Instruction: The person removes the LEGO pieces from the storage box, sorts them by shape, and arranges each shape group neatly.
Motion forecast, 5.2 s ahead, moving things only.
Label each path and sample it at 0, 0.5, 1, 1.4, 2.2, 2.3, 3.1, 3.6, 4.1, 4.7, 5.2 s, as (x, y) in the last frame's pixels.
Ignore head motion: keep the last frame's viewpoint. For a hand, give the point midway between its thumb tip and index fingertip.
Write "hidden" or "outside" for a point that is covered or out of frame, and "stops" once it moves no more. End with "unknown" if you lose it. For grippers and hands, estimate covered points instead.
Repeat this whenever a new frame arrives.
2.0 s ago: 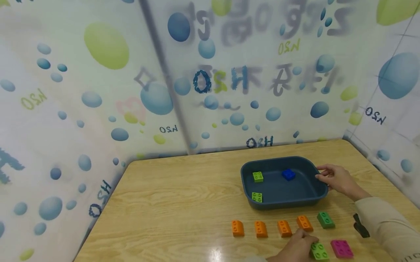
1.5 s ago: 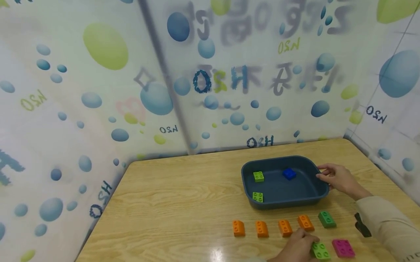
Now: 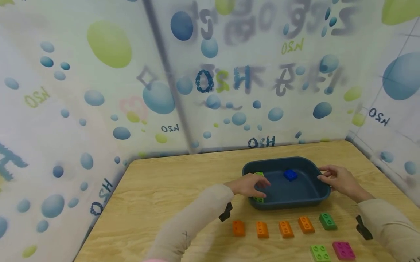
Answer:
lime green square LEGO brick: (259, 199) (260, 198) (270, 196) (272, 196) (270, 189) (272, 192) (281, 245) (286, 258) (289, 257) (294, 259) (295, 256)
left hand: (265, 191) (261, 196) (270, 197) (270, 196) (270, 191) (272, 194) (282, 248) outside (290, 260) (294, 259) (295, 257)

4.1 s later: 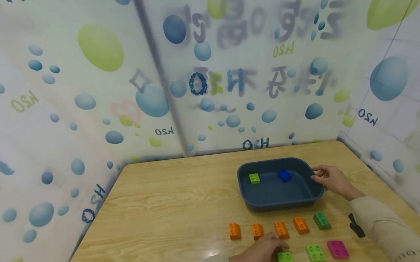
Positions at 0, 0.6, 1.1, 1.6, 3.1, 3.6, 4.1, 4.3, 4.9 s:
left hand: (286, 260) (289, 260) (291, 257) (293, 259) (293, 259) (293, 261) (293, 260) (293, 259) (294, 213)

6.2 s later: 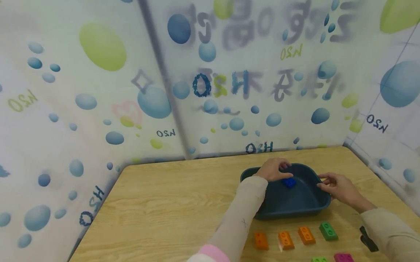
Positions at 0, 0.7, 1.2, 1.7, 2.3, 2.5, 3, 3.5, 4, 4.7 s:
blue square LEGO brick: (289, 182) (290, 183) (292, 182) (284, 182) (275, 201) (271, 224) outside outside outside outside
left hand: (289, 172) (290, 183) (292, 183) (284, 183) (275, 205) (270, 227) outside outside outside outside

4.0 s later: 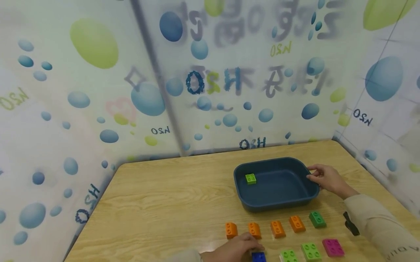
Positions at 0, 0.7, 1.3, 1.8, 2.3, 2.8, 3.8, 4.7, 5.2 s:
lime green square LEGO brick: (251, 178) (251, 178) (251, 178) (251, 178) (251, 178) (251, 178) (251, 178) (255, 179) (258, 182)
left hand: (258, 259) (263, 260) (263, 261) outside outside (259, 260) (259, 176) (257, 179) (259, 182)

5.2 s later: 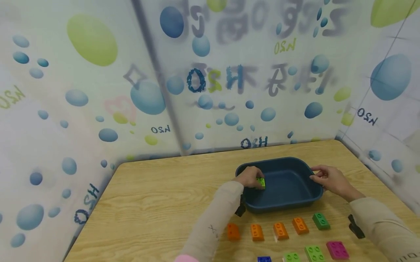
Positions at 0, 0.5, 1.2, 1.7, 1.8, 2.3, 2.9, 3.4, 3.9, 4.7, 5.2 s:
lime green square LEGO brick: (261, 183) (262, 178) (249, 209) (234, 257) (233, 261) outside outside outside (238, 261) outside hidden
left hand: (261, 183) (263, 179) (251, 214) (238, 259) outside outside outside outside (234, 260) outside unknown

